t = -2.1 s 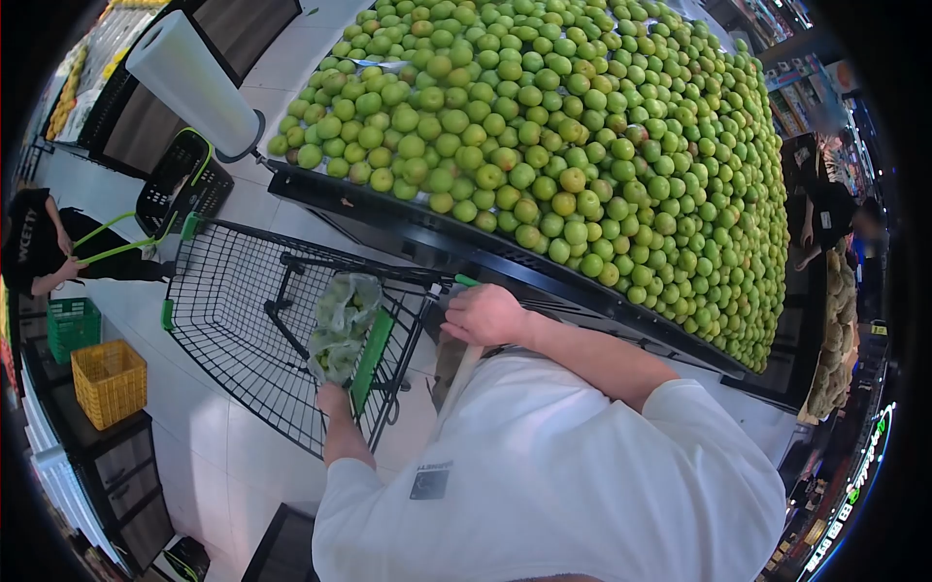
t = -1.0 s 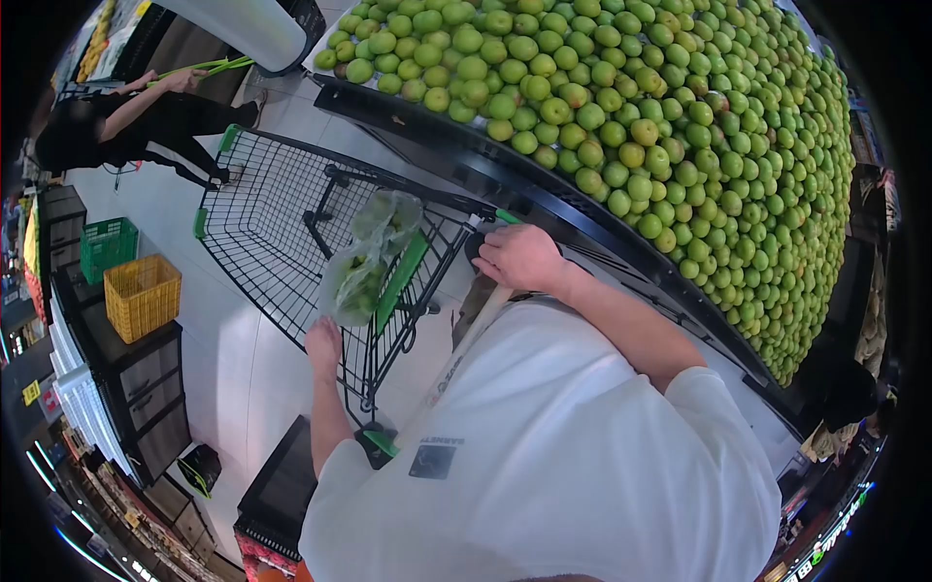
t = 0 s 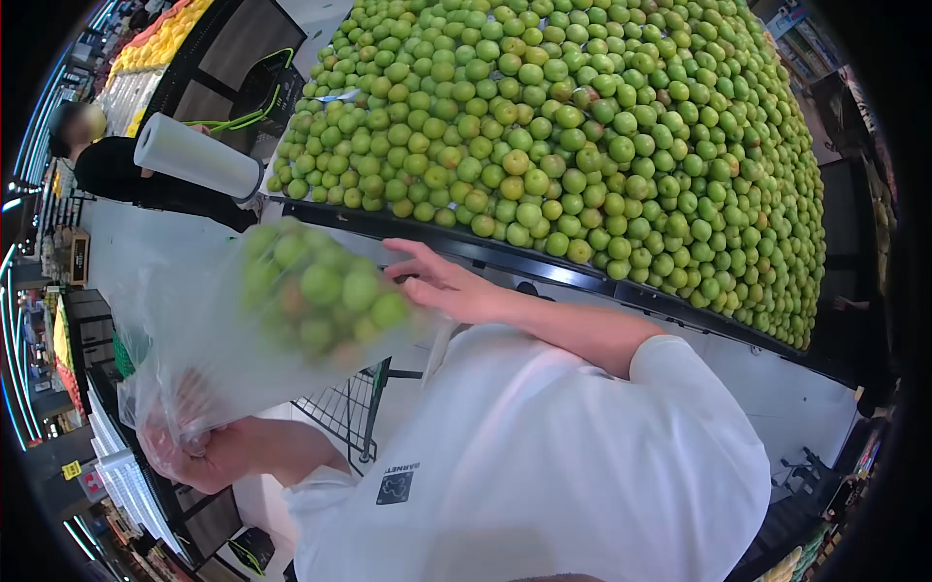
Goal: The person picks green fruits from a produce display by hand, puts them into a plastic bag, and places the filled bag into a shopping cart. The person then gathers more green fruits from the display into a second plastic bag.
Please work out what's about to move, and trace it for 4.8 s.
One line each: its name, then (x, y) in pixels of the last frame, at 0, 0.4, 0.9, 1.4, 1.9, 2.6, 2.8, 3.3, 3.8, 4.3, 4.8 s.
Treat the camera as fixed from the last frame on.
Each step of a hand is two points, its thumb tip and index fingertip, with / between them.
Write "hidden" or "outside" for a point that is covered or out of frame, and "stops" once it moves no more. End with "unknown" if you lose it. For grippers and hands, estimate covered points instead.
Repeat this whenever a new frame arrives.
clear plastic bag of green fruits: (291, 303) (563, 236) (611, 116) (587, 74) (555, 59) (532, 57) (536, 58) (526, 58) (524, 74) (519, 81) (527, 99)
left hand: (152, 447)/(140, 414) (362, 301)/(376, 180) outside outside (570, 29)/(571, 59) (535, 136)/(513, 108) (513, 116)/(503, 64) (481, 68)/(500, 20) (492, 78)/(521, 53) (446, 108)/(462, 88) (501, 87)/(496, 74)
right hand: (404, 287)/(392, 247) (632, 235)/(577, 214) (677, 151)/(630, 136) (606, 271)/(627, 238) (605, 278)/(625, 239) (613, 279)/(628, 250) (638, 253)/(661, 231) (646, 87)/(653, 75) (519, 87)/(508, 84) (554, 76)/(556, 66) (545, 81)/(525, 61)

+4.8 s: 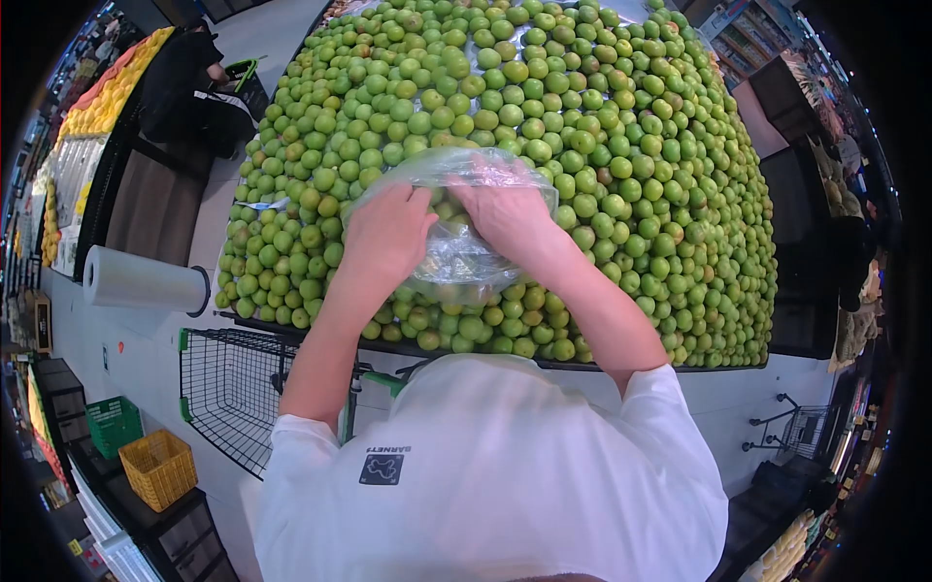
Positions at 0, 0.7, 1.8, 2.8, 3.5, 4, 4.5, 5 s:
clear plastic bag of green fruits: (459, 221) (456, 216) (452, 217) (438, 226) (438, 233) (428, 216) (439, 224) (450, 226)
pair of round green fruits: hidden (577, 220) (569, 122) hidden hidden hidden hidden hidden
round green fruit: hidden hidden (433, 172) (507, 68) hidden hidden hidden hidden
left hand: (430, 220)/(424, 202) (447, 201)/(435, 168) (447, 186)/(429, 155) (523, 64)/(496, 63) (503, 92)/(494, 89) (433, 268)/(423, 245) (421, 260)/(414, 258) (427, 236)/(420, 210)
right hand: (477, 196)/(454, 173) (608, 188)/(558, 171) (546, 135)/(547, 100) (467, 257)/(463, 216) (481, 245)/(484, 205) (447, 225)/(437, 208) (449, 235)/(425, 208) (445, 212)/(438, 187)

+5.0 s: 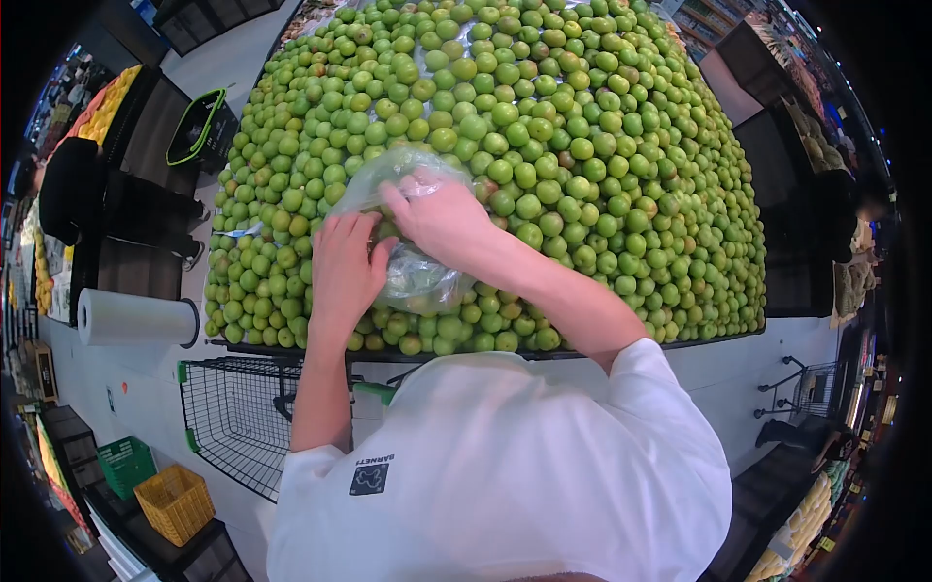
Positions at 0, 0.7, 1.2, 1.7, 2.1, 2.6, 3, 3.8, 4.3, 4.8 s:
clear plastic bag of green fruits: (411, 230) (403, 229) (391, 236) (387, 239) (394, 234) (423, 229) (415, 223) (393, 222) (394, 233) (387, 229)
round green fruit: hidden hidden hidden hidden (372, 250) (423, 178) (550, 68) hidden hidden hidden
round green fruit: hidden hidden hidden hidden hidden hidden hidden hidden (393, 181) (364, 163)
left hand: (388, 242)/(378, 218) (374, 249)/(366, 234) (355, 265)/(357, 253) (339, 277)/(321, 264) (349, 263)/(327, 246) (405, 217)/(398, 190) (419, 231)/(410, 175) (415, 199)/(401, 152) (407, 186)/(386, 156) (378, 167)/(368, 143)
right hand: (403, 217)/(394, 193) (511, 98)/(501, 75) (407, 240)/(377, 215) (388, 268)/(360, 232) (385, 270)/(359, 238) (437, 187)/(418, 153) (553, 82)/(548, 50) (414, 216)/(408, 180) (432, 215)/(432, 182) (433, 216)/(432, 185)

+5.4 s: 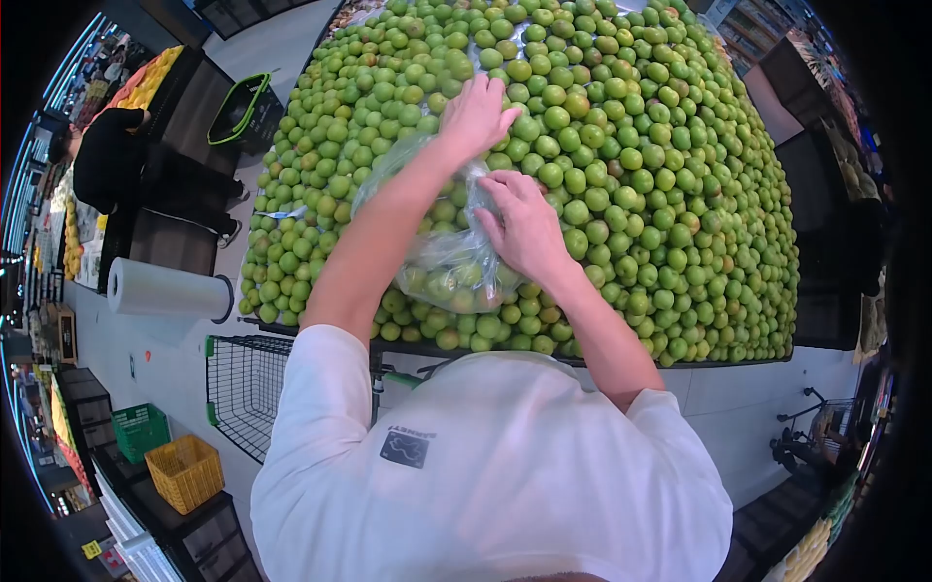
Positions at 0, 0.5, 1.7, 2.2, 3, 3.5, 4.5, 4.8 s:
round green fruit: hidden hidden hidden hidden hidden (425, 197) (594, 90) hidden
left hand: (517, 110)/(498, 88) (405, 171)/(384, 147) (390, 239)/(388, 227) (391, 236)/(389, 224) (397, 251)/(395, 238) (399, 251)/(390, 234) (408, 259)/(389, 239) (405, 260)/(385, 239)
right hand: (482, 215)/(485, 184) (482, 216)/(483, 183) (430, 209)/(421, 198) (426, 207)/(407, 195) (439, 212)/(413, 191) (442, 210)/(414, 185) (578, 90)/(591, 64) (453, 228)/(440, 215)

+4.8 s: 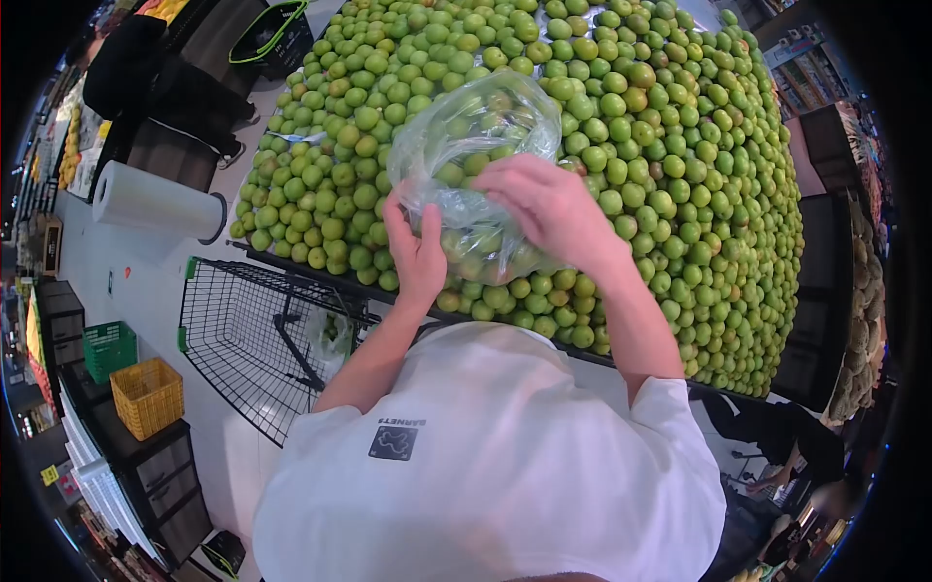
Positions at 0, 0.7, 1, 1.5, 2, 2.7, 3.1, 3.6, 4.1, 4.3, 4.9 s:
clear plastic bag of green fruits: (478, 178) (494, 178) (493, 184) (494, 180) (503, 178) (505, 189) (499, 185) (499, 193) (502, 204) stops
round green fruit: hidden hidden hidden hidden (462, 184) (656, 49) hidden hidden hidden hidden hidden
round green fruit: hidden hidden hidden hidden hidden hidden hidden hidden (517, 176) (530, 180) (530, 148)
left hand: (429, 208)/(411, 182) (425, 189)/(422, 159) (436, 225)/(418, 175) (459, 251)/(412, 195) (498, 274)/(443, 206) (468, 241)/(456, 188) (460, 230)/(445, 184) (508, 194)/(533, 164) (504, 189)/(524, 157) (511, 191)/(536, 163) (531, 171)/(543, 136)
right hand: (499, 184)/(489, 168) (497, 252)/(482, 208) (485, 228)/(466, 202) (472, 213)/(457, 195) (475, 216)/(461, 197) (657, 56)/(668, 35) (631, 90)/(639, 65) (549, 243)/(551, 223) (572, 241)/(578, 233) (569, 238)/(576, 229) (572, 223)/(579, 213)

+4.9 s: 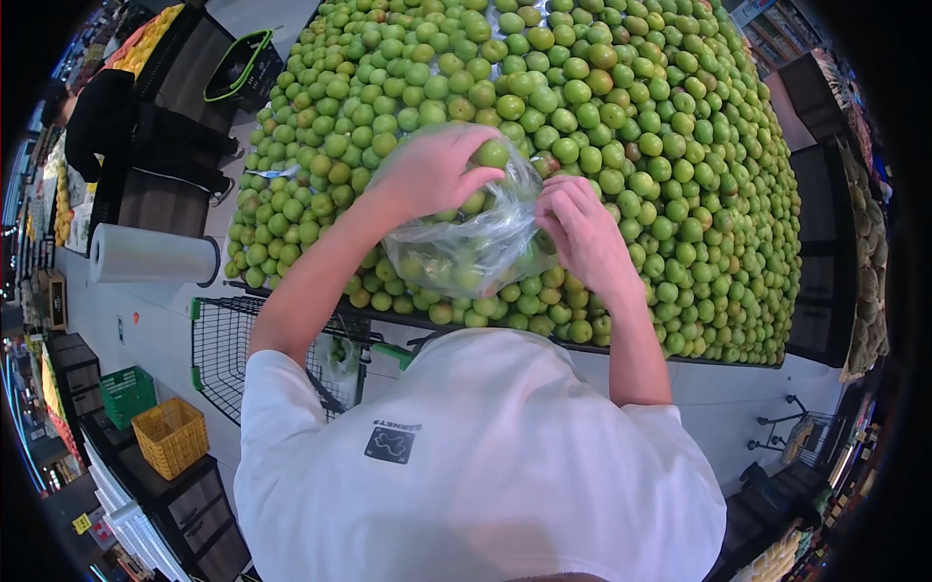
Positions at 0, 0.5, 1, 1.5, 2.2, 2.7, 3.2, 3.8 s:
clear plastic bag of green fruits: (466, 215) (450, 211) (451, 213) (459, 213) (502, 253) (544, 294) (530, 290) (535, 276)
round green fruit: (491, 154) (365, 69) hidden hidden hidden hidden hidden hidden
left hand: (496, 177)/(502, 140) (379, 67)/(358, 67) (379, 76)/(354, 61) (401, 197)/(379, 193) (328, 256)/(382, 201) (442, 319)/(460, 313) (462, 301)/(466, 309) (483, 276)/(476, 262)
right hand: (546, 222)/(551, 212) (542, 216)/(547, 208) (551, 223)/(558, 217) (528, 190)/(543, 154) (662, 159)/(652, 103) (676, 228)/(672, 182) (542, 309)/(522, 274) (515, 327)/(491, 310)

